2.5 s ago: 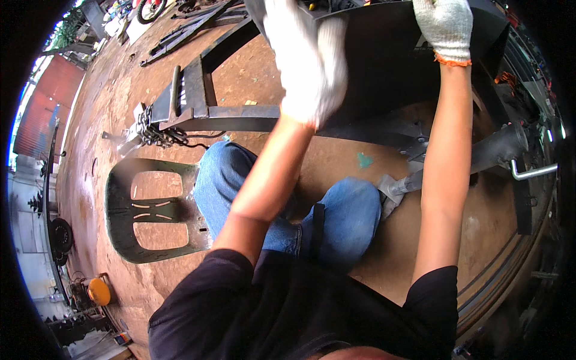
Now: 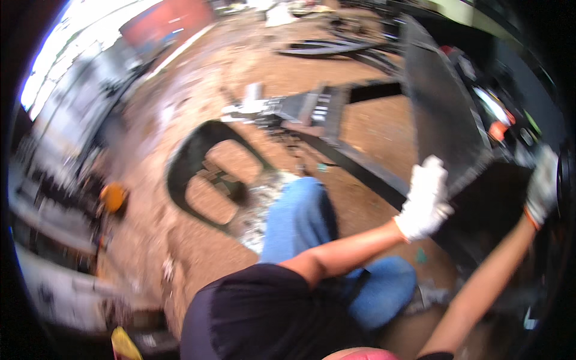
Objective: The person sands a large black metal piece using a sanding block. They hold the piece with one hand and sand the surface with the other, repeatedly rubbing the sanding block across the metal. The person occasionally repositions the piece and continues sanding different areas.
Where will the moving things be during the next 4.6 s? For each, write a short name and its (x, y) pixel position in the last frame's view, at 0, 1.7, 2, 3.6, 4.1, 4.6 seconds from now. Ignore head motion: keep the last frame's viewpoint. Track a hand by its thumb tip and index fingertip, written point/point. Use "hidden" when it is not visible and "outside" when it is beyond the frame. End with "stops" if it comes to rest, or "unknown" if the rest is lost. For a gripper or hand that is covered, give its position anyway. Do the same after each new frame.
gray sandpaper piece: hidden hidden hidden hidden (215, 264) (228, 209)
dark green plastic chair: (239, 192) (239, 192) (239, 192) (239, 192) (228, 226) (256, 207)
left hand: (446, 203)/(445, 162) (432, 190)/(428, 161) (482, 157)/(472, 106) (226, 221)/(225, 218) (219, 268)/(210, 265) (223, 222)/(217, 217)
right hand: (544, 146)/(542, 153) (529, 121)/(528, 146) (536, 134)/(534, 156) unknown

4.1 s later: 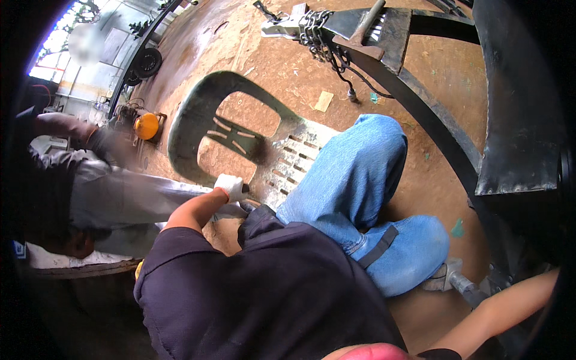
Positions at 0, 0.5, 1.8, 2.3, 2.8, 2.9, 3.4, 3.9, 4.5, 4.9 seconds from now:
gray sandpaper piece: (245, 188) (266, 128) hidden (507, 182) (524, 179) hidden hidden (509, 170) hidden (560, 212)
dark green plastic chair: (258, 149) (299, 129) (298, 135) stops
left hand: (249, 192)/(239, 188) (258, 143)/(253, 137) unknown

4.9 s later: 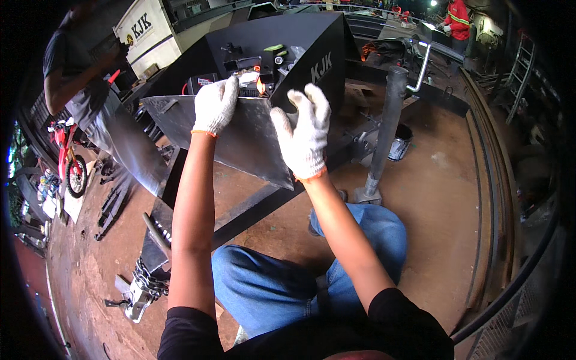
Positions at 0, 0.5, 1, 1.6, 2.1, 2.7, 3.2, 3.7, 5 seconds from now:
gray sandpaper piece: (293, 117) (286, 110) (287, 127) (283, 124) (303, 144) (300, 149) (317, 136) (295, 154) (300, 148)
left hand: (236, 78)/(233, 90) (242, 78)/(242, 89) (244, 77)/(244, 86) (241, 77)/(243, 91) (240, 79)/(243, 91) (237, 80)/(236, 91) (236, 80)/(233, 93) (237, 77)/(234, 92) (244, 81)/(247, 95)
right hand: (275, 114)/(296, 94) (269, 122)/(297, 91) (274, 125)/(294, 94) (269, 118)/(300, 92) (292, 136)/(304, 113) (299, 137)/(312, 135) (330, 126)/(328, 125) (284, 151)/(298, 139) (285, 146)/(306, 131)

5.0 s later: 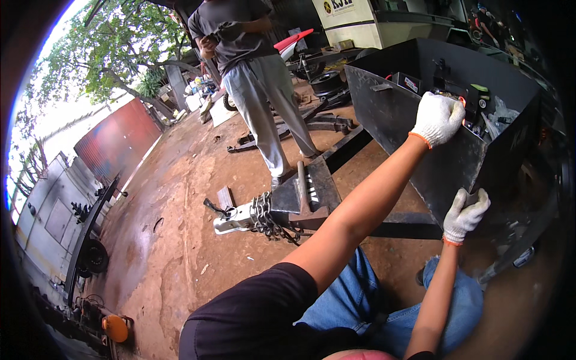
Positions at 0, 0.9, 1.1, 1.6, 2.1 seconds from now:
gray sandpaper piece: (471, 199) (467, 195) (487, 140) (489, 127) hidden
left hand: (460, 109)/(456, 122) (461, 108)/(457, 121) (458, 108)/(452, 120) (461, 101)/(454, 111) (462, 97)/(457, 106)
right hand: (461, 189)/(483, 188) (457, 180)/(490, 180) (472, 127)/(510, 121) (472, 117)/(512, 114) (485, 98)/(518, 95)

